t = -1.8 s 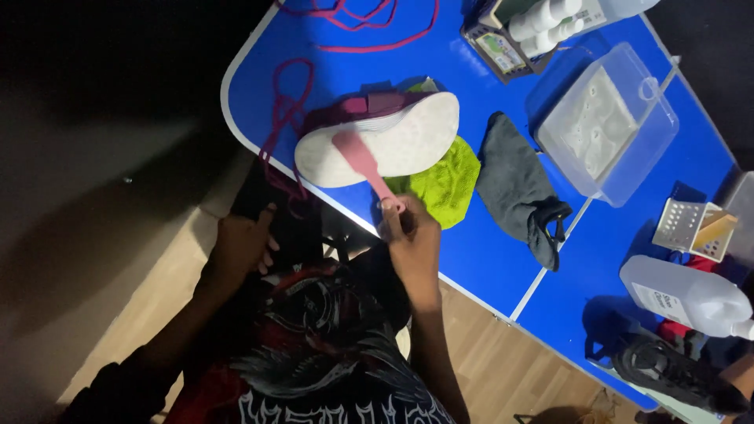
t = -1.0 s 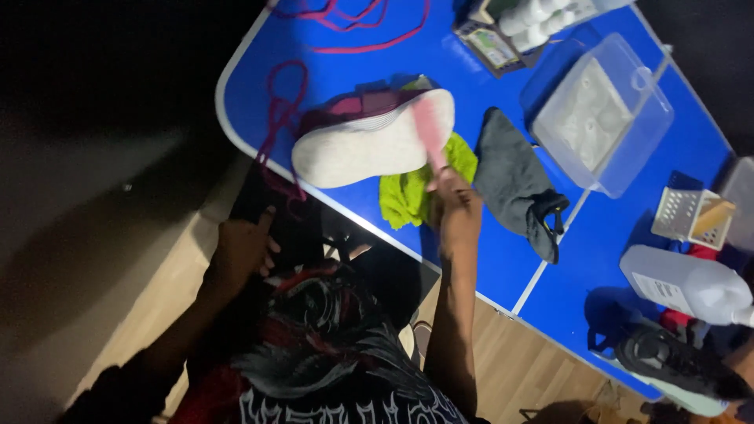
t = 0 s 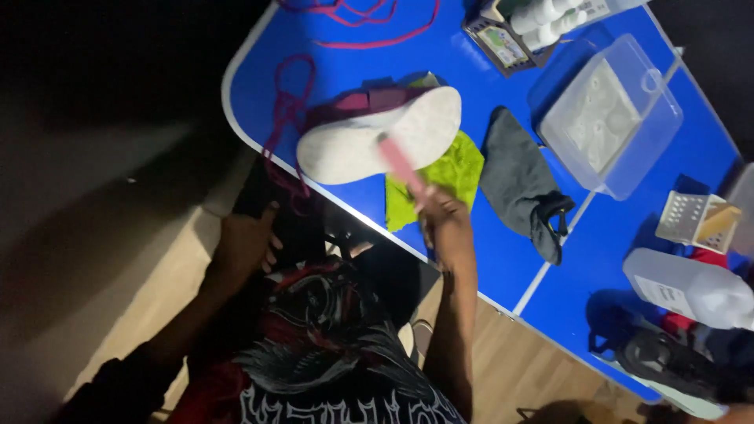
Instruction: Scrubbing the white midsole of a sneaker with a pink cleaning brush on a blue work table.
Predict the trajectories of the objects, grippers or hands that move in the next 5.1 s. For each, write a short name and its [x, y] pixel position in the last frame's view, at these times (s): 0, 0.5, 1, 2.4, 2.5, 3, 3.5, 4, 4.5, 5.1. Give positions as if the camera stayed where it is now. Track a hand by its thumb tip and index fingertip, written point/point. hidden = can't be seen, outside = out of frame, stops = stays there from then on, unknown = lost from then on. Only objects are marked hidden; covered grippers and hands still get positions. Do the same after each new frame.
pink cleaning brush: [404, 170] [410, 166] [396, 176] [444, 161] [428, 169] [419, 180] [398, 197] [409, 188] [414, 147] [386, 170]
right hand: [426, 193]/[417, 220] [428, 180]/[425, 225] [417, 202]/[413, 226] [455, 191]/[440, 216] [434, 198]/[423, 226] [428, 206]/[418, 236] [413, 226]/[411, 252] [421, 212]/[415, 245] [422, 181]/[416, 215] [393, 194]/[396, 225]

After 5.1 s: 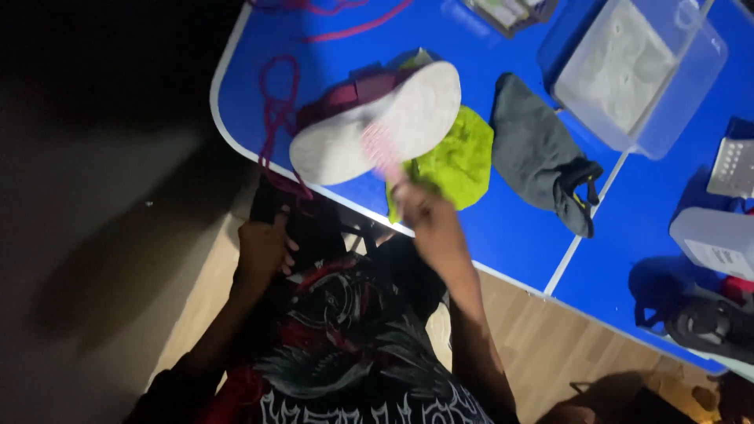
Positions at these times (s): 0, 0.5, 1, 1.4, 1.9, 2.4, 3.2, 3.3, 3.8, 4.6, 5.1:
pink cleaning brush: [389, 163] [387, 171] [387, 164] [352, 186] [395, 158] [424, 129] [485, 104] [470, 111] [468, 114] [438, 133] [450, 133]
right hand: [398, 187]/[405, 218] [391, 211]/[377, 231] [386, 197]/[372, 222] [379, 182]/[377, 201] [418, 164]/[422, 182] [451, 107]/[460, 111] [515, 89]/[520, 89] [496, 97]/[503, 107] [483, 104]/[497, 103] [458, 120]/[469, 122] [472, 119]/[488, 132]

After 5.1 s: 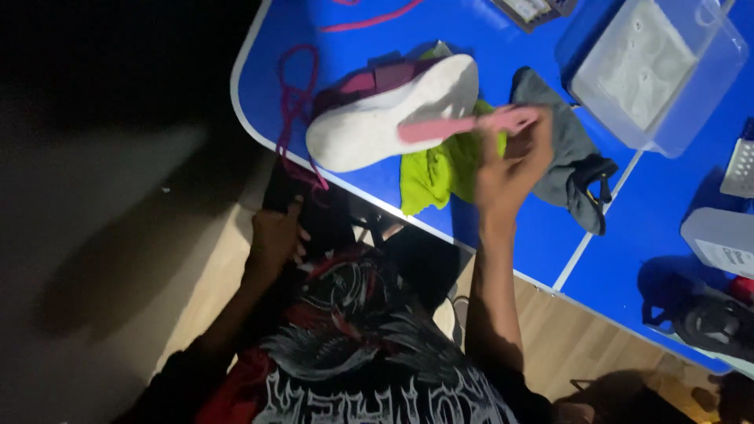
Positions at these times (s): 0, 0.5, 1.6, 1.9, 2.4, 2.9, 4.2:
pink cleaning brush: [462, 125] [471, 104] [451, 81] [435, 96] [468, 80] [493, 81] [451, 117]
right hand: [485, 111]/[500, 124] [495, 100]/[502, 101] [478, 77]/[483, 73] [467, 78]/[466, 77] [496, 62]/[498, 66] [516, 68]/[526, 75] [468, 102]/[485, 103]

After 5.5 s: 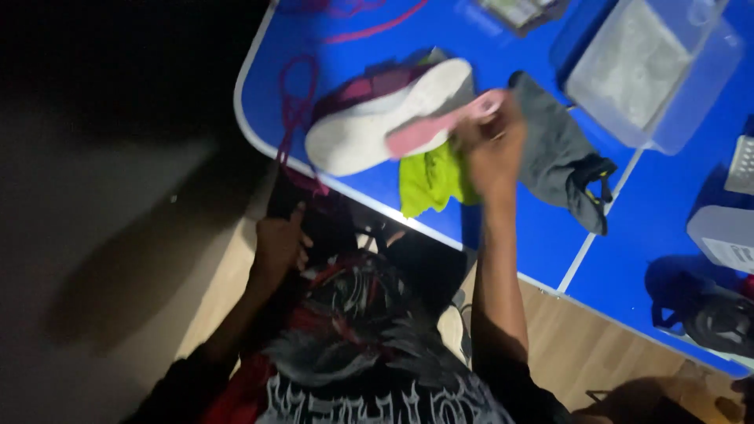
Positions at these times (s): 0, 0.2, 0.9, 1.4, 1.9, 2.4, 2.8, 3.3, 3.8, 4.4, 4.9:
pink cleaning brush: [442, 122] [446, 119] [472, 111] [482, 108] [462, 106] [441, 119] [470, 108] [457, 108] [453, 99] [459, 112] [456, 121]
right hand: [462, 112]/[472, 109] [467, 107]/[482, 100] [501, 97]/[515, 105] [508, 96]/[527, 93] [483, 92]/[506, 88] [467, 104]/[485, 94] [493, 97]/[515, 91] [481, 93]/[501, 87] [478, 90]/[496, 86] [491, 106]/[499, 93] [483, 108]/[488, 107]

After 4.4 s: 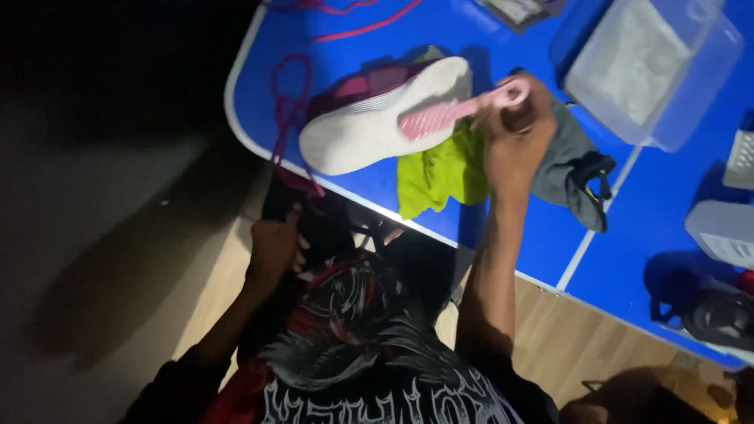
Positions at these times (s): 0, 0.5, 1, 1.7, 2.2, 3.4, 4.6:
pink cleaning brush: [459, 110] [456, 118] [481, 114] [444, 146] [451, 132] [466, 96] [435, 132]
right hand: [492, 103]/[500, 90] [483, 104]/[489, 103] [508, 102]/[528, 120] [467, 146]/[460, 140] [469, 137]/[462, 137] [491, 114]/[476, 121] [451, 156]/[447, 174]

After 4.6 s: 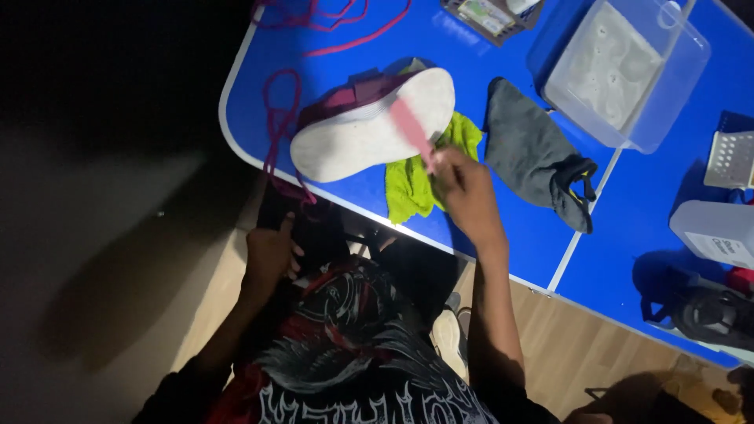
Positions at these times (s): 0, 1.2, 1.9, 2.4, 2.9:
pink cleaning brush: [418, 138] [459, 105] [410, 141] [426, 131] [444, 147]
right hand: [435, 161]/[431, 178] [479, 133]/[474, 146] [429, 149]/[425, 163] [443, 138]/[440, 143] [474, 128]/[466, 133]

